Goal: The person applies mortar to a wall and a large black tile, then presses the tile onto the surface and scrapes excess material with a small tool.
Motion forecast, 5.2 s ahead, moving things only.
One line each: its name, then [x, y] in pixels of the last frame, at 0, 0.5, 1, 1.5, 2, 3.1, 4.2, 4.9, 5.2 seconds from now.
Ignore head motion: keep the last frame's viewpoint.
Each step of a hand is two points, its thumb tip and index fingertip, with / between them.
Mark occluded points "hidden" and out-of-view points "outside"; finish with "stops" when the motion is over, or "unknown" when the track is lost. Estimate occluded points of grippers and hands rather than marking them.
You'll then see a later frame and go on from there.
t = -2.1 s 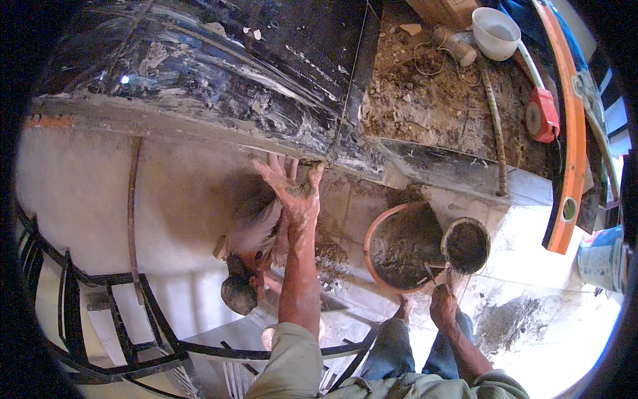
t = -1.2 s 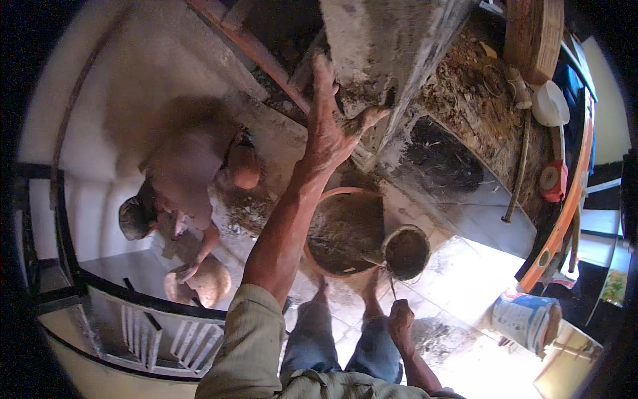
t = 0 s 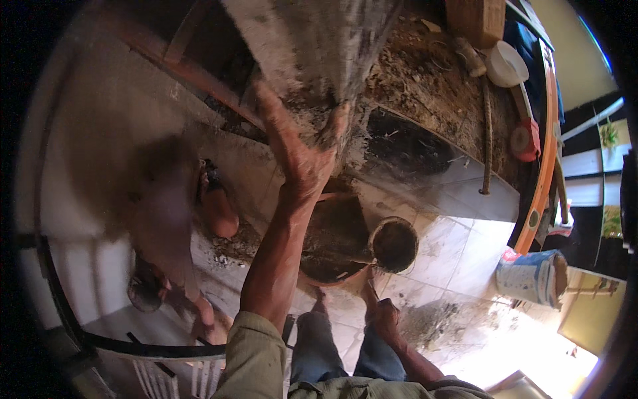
metal spoon: [374, 290] [373, 291] [374, 284] [378, 280] [357, 251] [303, 120] [313, 112] [310, 111] [321, 110]
left hand: [343, 115]/[265, 81] [341, 124]/[248, 98] [334, 87]/[249, 63] [347, 61]/[230, 71] [272, 128]/[200, 117] [205, 268]/[190, 248] [209, 276]/[194, 250] [199, 285]/[185, 258] [196, 298]/[183, 275]
right hand: [379, 306]/[378, 307] [377, 307]/[379, 308] [377, 301]/[380, 300] [383, 297]/[387, 296] [365, 276]/[363, 270] [286, 147]/[283, 148] [306, 125]/[302, 135] [295, 125]/[294, 126] [303, 124]/[302, 126]

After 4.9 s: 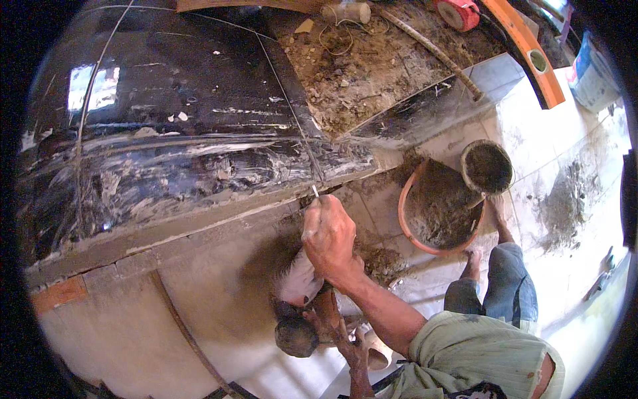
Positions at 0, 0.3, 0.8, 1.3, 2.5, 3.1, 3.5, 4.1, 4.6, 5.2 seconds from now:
metal spoon: [315, 192] [318, 188] [369, 210] [345, 186] [348, 170] [333, 195] [337, 196] [329, 196] [324, 191] [436, 167]
left hand: [362, 327]/[341, 317] [368, 336]/[350, 328] [392, 299]/[372, 290] [406, 306]/[388, 298] [402, 318]/[387, 310] [393, 320]/[376, 314] [393, 318]/[378, 310] [397, 324]/[381, 317] [396, 322]/[378, 314] [414, 315]/[400, 305]
right hand: [316, 209]/[318, 208] [318, 207]/[320, 206] [387, 245]/[386, 240] [360, 215]/[363, 211] [352, 210]/[349, 199] [340, 232]/[347, 227] [342, 232]/[348, 229] [337, 226]/[341, 226] [325, 215]/[329, 211] [462, 202]/[462, 192]

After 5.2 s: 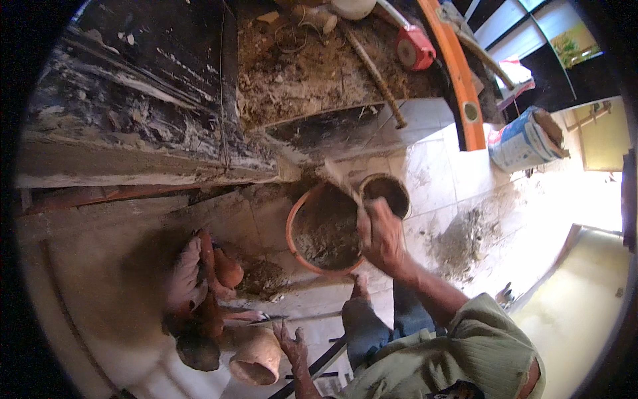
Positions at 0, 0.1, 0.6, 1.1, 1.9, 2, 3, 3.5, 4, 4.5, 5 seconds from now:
metal spoon: [341, 182] [341, 120] [362, 42] hidden hidden hidden hidden hidden hidden hidden hidden
wooden-handled trowel: [364, 231] [364, 231] [364, 231] [364, 231] [356, 231] [356, 229] [353, 231] [333, 235] [340, 246] [335, 232] [332, 227]
left hand: [301, 329]/[286, 319] [309, 324]/[294, 315] [336, 327]/[318, 321] [351, 314]/[332, 314] [326, 268]/[318, 265] stops
right hand: [361, 218]/[363, 209] [361, 159]/[363, 150] [363, 82]/[358, 57] [392, 238]/[387, 233] [363, 235]/[358, 232] [363, 231]/[358, 226] [372, 236]/[365, 233] [342, 238]/[337, 235] [353, 248]/[348, 244] [344, 239]/[342, 235] [348, 230]/[344, 226]

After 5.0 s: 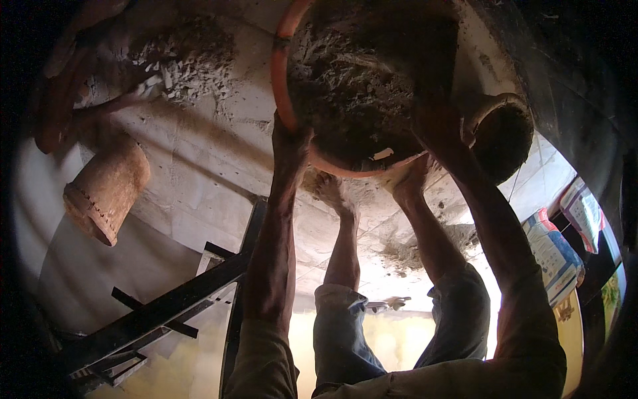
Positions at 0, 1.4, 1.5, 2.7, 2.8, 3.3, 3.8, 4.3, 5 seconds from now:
wooden-handled trowel: [394, 72] [381, 70] [381, 69] hidden hidden hidden hidden hidden hidden
left hand: [313, 129]/[297, 106] [318, 131]/[300, 100] [318, 131]/[300, 100] [306, 287]/[246, 216] [295, 295]/[237, 226] [298, 276]/[258, 233] [297, 281]/[258, 241] [296, 278]/[254, 244] [289, 269]/[252, 242]
right hand: [414, 110]/[417, 97] [404, 106]/[393, 92] [404, 106]/[395, 92] unknown

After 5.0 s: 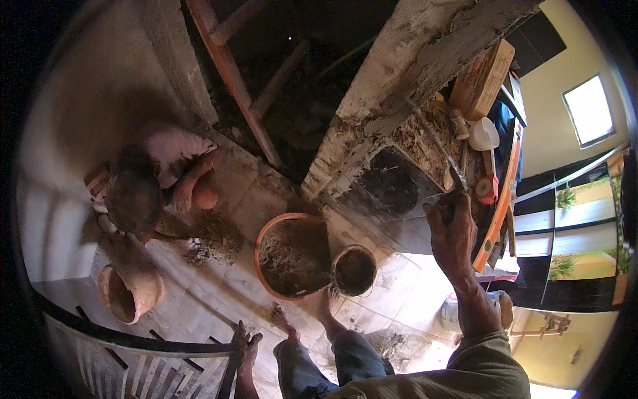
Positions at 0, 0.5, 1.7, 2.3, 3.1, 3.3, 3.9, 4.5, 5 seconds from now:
metal spoon: [448, 177] [448, 177] [448, 177] [448, 177] [429, 192] [401, 219] [372, 168] [362, 170] [363, 162]
wooden-handled trowel: [439, 150] [409, 161] [379, 275] [340, 307] [274, 346] [270, 322] [214, 275] [207, 269] [200, 268]
left hand: [262, 336]/[243, 323] [266, 340]/[247, 328] [314, 315]/[307, 294] [355, 316]/[358, 306] [284, 350]/[288, 336] [278, 332]/[284, 318] [219, 288]/[235, 277] [208, 289]/[224, 270] [204, 289]/[217, 268]
right hand: [433, 212]/[442, 199] [426, 207]/[432, 205] [383, 283]/[387, 267] [386, 283]/[387, 284] [432, 195]/[437, 190] [405, 232]/[409, 228] [347, 212]/[367, 198] [346, 213]/[361, 195] [346, 205]/[359, 197]

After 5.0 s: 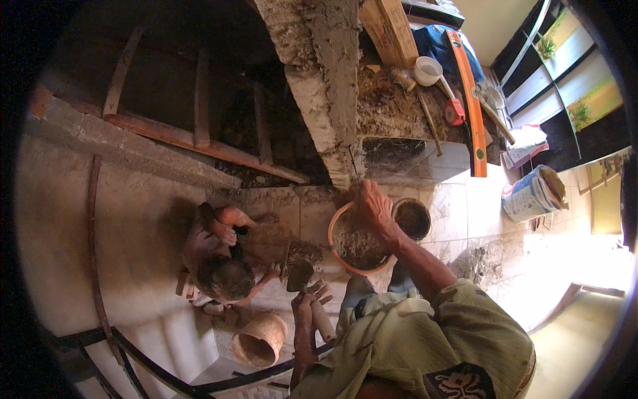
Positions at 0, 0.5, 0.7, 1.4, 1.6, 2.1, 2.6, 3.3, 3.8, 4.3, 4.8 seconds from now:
metal spoon: [354, 165] [357, 160] [357, 156] [355, 156] [360, 162] [360, 164] [360, 164] [359, 157] [360, 163] [367, 171] [400, 103]
wooden-handled trowel: [304, 285] [306, 284] [306, 286] [306, 285] [308, 285] [314, 285] [311, 286] [315, 284] [319, 286] [319, 285] [334, 281]
left hand: [313, 295]/[314, 279] [313, 294]/[314, 280] [313, 295]/[313, 280] [314, 297]/[316, 283] [316, 295]/[319, 283] [321, 292]/[324, 285] [316, 290]/[322, 281] [321, 289]/[325, 281] [327, 294]/[330, 285] [327, 292]/[333, 286] [347, 289]/[346, 278]
right hand: [362, 195]/[367, 186] [361, 192]/[366, 178] [362, 185]/[366, 173] [360, 182]/[366, 175] [364, 191]/[371, 184] [370, 188]/[377, 186] [372, 187]/[379, 185] [367, 177]/[373, 174] [368, 185]/[374, 179] [379, 189]/[386, 189] [410, 127]/[411, 116]

